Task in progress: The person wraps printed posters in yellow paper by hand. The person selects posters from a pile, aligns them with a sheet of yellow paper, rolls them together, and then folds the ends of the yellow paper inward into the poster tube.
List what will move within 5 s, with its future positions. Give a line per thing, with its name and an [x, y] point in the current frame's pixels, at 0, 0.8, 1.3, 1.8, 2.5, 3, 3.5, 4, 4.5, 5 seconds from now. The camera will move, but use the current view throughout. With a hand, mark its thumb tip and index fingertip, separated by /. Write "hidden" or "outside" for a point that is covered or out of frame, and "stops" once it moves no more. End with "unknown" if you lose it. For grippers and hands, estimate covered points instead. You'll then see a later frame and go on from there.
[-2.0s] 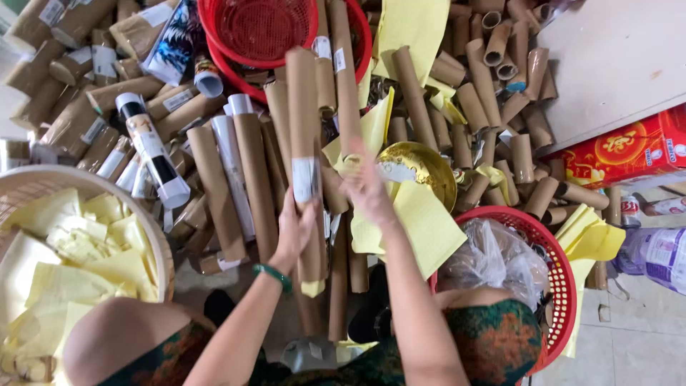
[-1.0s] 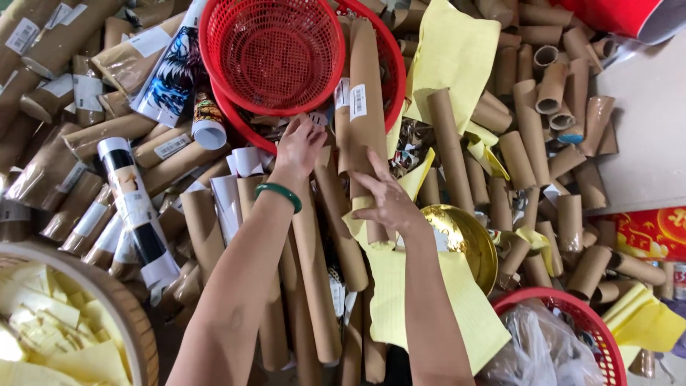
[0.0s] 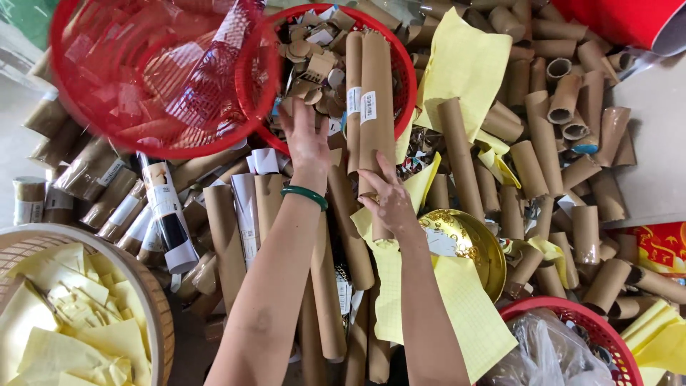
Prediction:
labeled cardboard tube with yellow paper inside: [375, 105] [381, 153] [378, 240] stops
empty red plastic basket: [161, 66] [83, 341] stops
rolled white poster with cartoon print: [247, 214] [247, 214] [247, 214] [247, 214] [255, 238] [326, 264] [344, 270] [339, 269] [369, 304] [336, 283]
brown cardboard tube: [271, 225] [271, 225] [271, 225] [271, 225] [291, 207] [279, 229] [311, 239] [306, 267] [279, 377] [279, 377]
long brown cardboard tube: [225, 241] [225, 241] [225, 241] [236, 206] [221, 252] [249, 262] [252, 334] stops
long brown cardboard tube: [325, 268] [325, 268] [318, 217] [323, 246] [309, 326] stops
white barcode shipping label: hidden hidden hidden [265, 198] [263, 217] [328, 237] [345, 248] [338, 248] [355, 284] [341, 264]
left hand: [299, 106]/[279, 105] [277, 187]/[278, 178] [279, 234]/[277, 228] [263, 247]/[261, 239] [272, 255]/[265, 247] [263, 267]/[242, 250] [313, 278]/[304, 257] [309, 286]/[287, 266] [354, 321]/[334, 289] [339, 295]/[311, 277]
right hand: [362, 201]/[360, 172] [358, 200]/[363, 172] [323, 260]/[345, 233] [350, 253]/[363, 231] [289, 279]/[307, 254] [314, 262]/[330, 235] [338, 270]/[350, 245] [335, 268]/[341, 248] [359, 240]/[362, 222] [350, 250]/[346, 250]

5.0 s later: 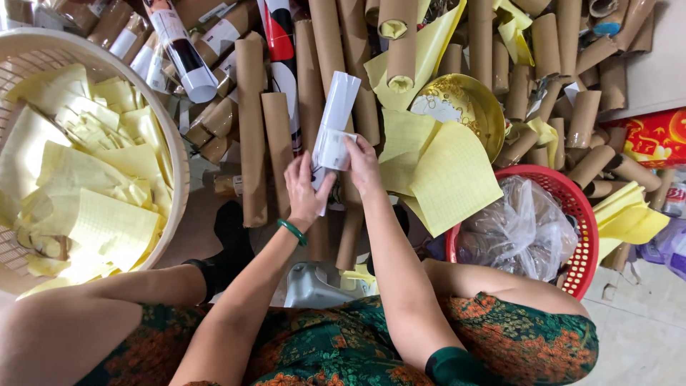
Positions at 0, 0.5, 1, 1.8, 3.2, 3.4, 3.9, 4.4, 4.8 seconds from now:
rolled white poster with cartoon print: [332, 134] [293, 164] stops
brown cardboard tube: [280, 152] [280, 152] [280, 152] [280, 152] [280, 152] [280, 152] [280, 152] [280, 152] [268, 170]
white barcode shipping label: [337, 150] [302, 121] [303, 119] [329, 139] [337, 140] [337, 141] [352, 122] [364, 128] [311, 135]
translucent label backing paper: hidden hidden hidden hidden hidden hidden [334, 135] [269, 124] hidden
left hand: [331, 176]/[306, 152] [304, 114]/[311, 114] [304, 110]/[312, 110] [336, 135]/[338, 127] [335, 140]/[336, 131] [337, 143]/[338, 132] [319, 136]/[323, 137] [234, 125]/[238, 122] [286, 157]/[279, 155]
right hand: [347, 136]/[343, 136] [341, 130]/[336, 132] [338, 136]/[339, 138] [347, 133]/[344, 135] [347, 137]/[349, 133] [346, 138]/[351, 135] [350, 135]/[351, 138] [395, 133]/[401, 138] [321, 138]/[320, 134]

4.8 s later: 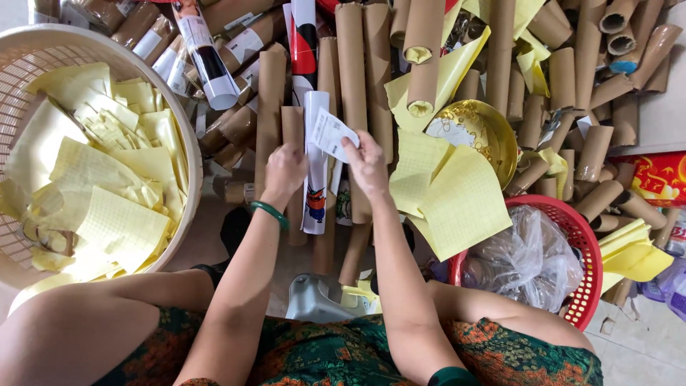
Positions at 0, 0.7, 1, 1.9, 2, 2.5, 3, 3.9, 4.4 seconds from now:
rolled white poster with cartoon print: [315, 164] [315, 164] [315, 164] [315, 164] [315, 164] [301, 163] [313, 155] [371, 161] [377, 101]
brown cardboard tube: [294, 166] [314, 150] [319, 150] [349, 131] [361, 130] [368, 159] [351, 158] [388, 200] [388, 200]
white barcode shipping label: [334, 135] [333, 154] [339, 153] [354, 145] [368, 144] [367, 166] [343, 166] hidden hidden
left hand: [305, 155]/[298, 152] [305, 151]/[311, 129] [304, 142]/[310, 130] [323, 138]/[331, 127] [335, 145]/[337, 127] [311, 175]/[286, 153] [317, 148]/[312, 142] [358, 148]/[364, 156] [330, 47]/[364, 61]
right hand: [344, 139]/[343, 135] [337, 147]/[344, 144] [340, 147]/[348, 144] [331, 142]/[348, 122] [347, 136]/[364, 120] [362, 150]/[371, 140] [344, 147]/[363, 127] [494, 130]/[514, 130] [373, 136]/[363, 138]

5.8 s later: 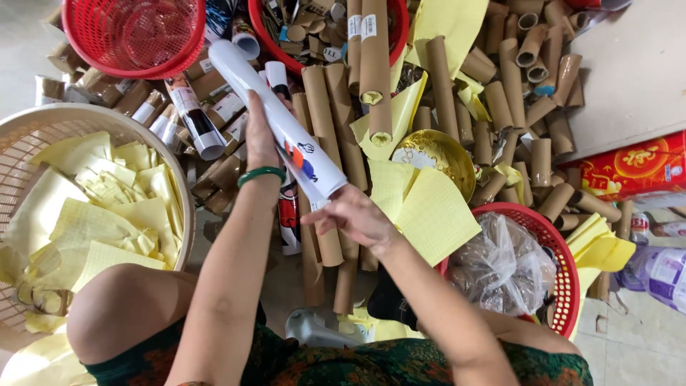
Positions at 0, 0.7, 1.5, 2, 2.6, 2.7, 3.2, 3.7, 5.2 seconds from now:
rolled white poster with cartoon print: [278, 125] [318, 93] [317, 163] [338, 177] [323, 189] [327, 192] [351, 138] [462, 165] [360, 291]
large yellow paper sheet: [424, 209] [424, 209] [424, 209] [424, 209] [424, 209] [424, 209] [458, 188] [478, 240] [302, 257]
left hand: [253, 88]/[277, 98] [325, 110]/[303, 79] [329, 182]/[343, 149] [337, 199]/[339, 161] [349, 180]/[341, 173] [349, 179]/[341, 174] [370, 139]/[356, 128] [511, 177]/[501, 73] [378, 305]/[404, 270]
right hand: [319, 209]/[308, 195] [349, 222]/[339, 215] [399, 185]/[389, 183] [420, 172]/[412, 171] [374, 185]/[382, 167] [364, 216]/[366, 191] [451, 159]/[446, 151] [472, 186]/[444, 165] [346, 199]/[345, 197]

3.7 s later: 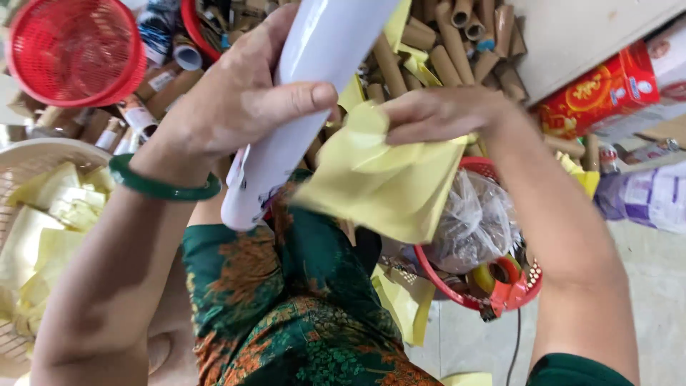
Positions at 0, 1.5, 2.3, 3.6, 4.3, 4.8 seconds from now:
rolled white poster with cartoon print: [305, 96] [304, 253] [244, 243] [247, 244] [235, 243] [230, 251]
large yellow paper sheet: [381, 177] [237, 229] [234, 245] [245, 250] [258, 253] [247, 253]
left hand: [333, 93]/[333, 21] [322, 262]/[338, 225] [278, 249]/[277, 209] [285, 249]/[282, 210] [277, 250]/[273, 219] [267, 249]/[260, 221]
right hand: [384, 139]/[363, 127] [294, 181]/[293, 179] [351, 182]/[355, 182] [379, 185]/[374, 192] [367, 178]/[367, 181] [358, 178]/[355, 188]

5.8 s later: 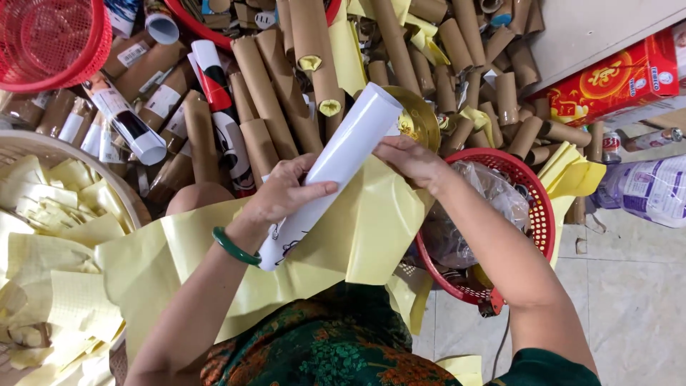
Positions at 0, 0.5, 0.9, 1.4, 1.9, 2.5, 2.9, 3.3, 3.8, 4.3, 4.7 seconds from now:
rolled white poster with cartoon print: [330, 175] [325, 181] [315, 176] [271, 265] [275, 272] [273, 278] [240, 270] [249, 266] [247, 265] [239, 270] [238, 271]
large yellow paper sheet: [263, 263] [254, 262] [232, 267] [253, 263] [258, 258] [259, 252] [227, 246] [236, 245] [235, 245] [224, 248] [223, 245]
torn piece of yellow paper: hidden [408, 177] [480, 218] [445, 233] hidden hidden hidden hidden hidden hidden hidden
small white paper card: hidden hidden hidden hidden hidden hidden hidden hidden [382, 137] [381, 136] [404, 130]
left hand: [337, 191]/[332, 165] [333, 191]/[323, 167] [328, 185]/[312, 162] [307, 272]/[300, 232] [296, 269]/[300, 231] [292, 281]/[297, 240] [261, 280]/[273, 231] [269, 277]/[278, 231] [270, 274]/[276, 232] [262, 278]/[273, 230] [263, 281]/[271, 231]
right hand: [373, 157]/[364, 147] [429, 201]/[429, 177] [491, 212]/[484, 200] [385, 189]/[380, 169] [382, 182]/[377, 173] [378, 175]/[378, 174] [371, 164]/[371, 164] [366, 137]/[377, 127] [371, 144]/[376, 139] [390, 137]/[395, 134] [397, 135]/[406, 127]

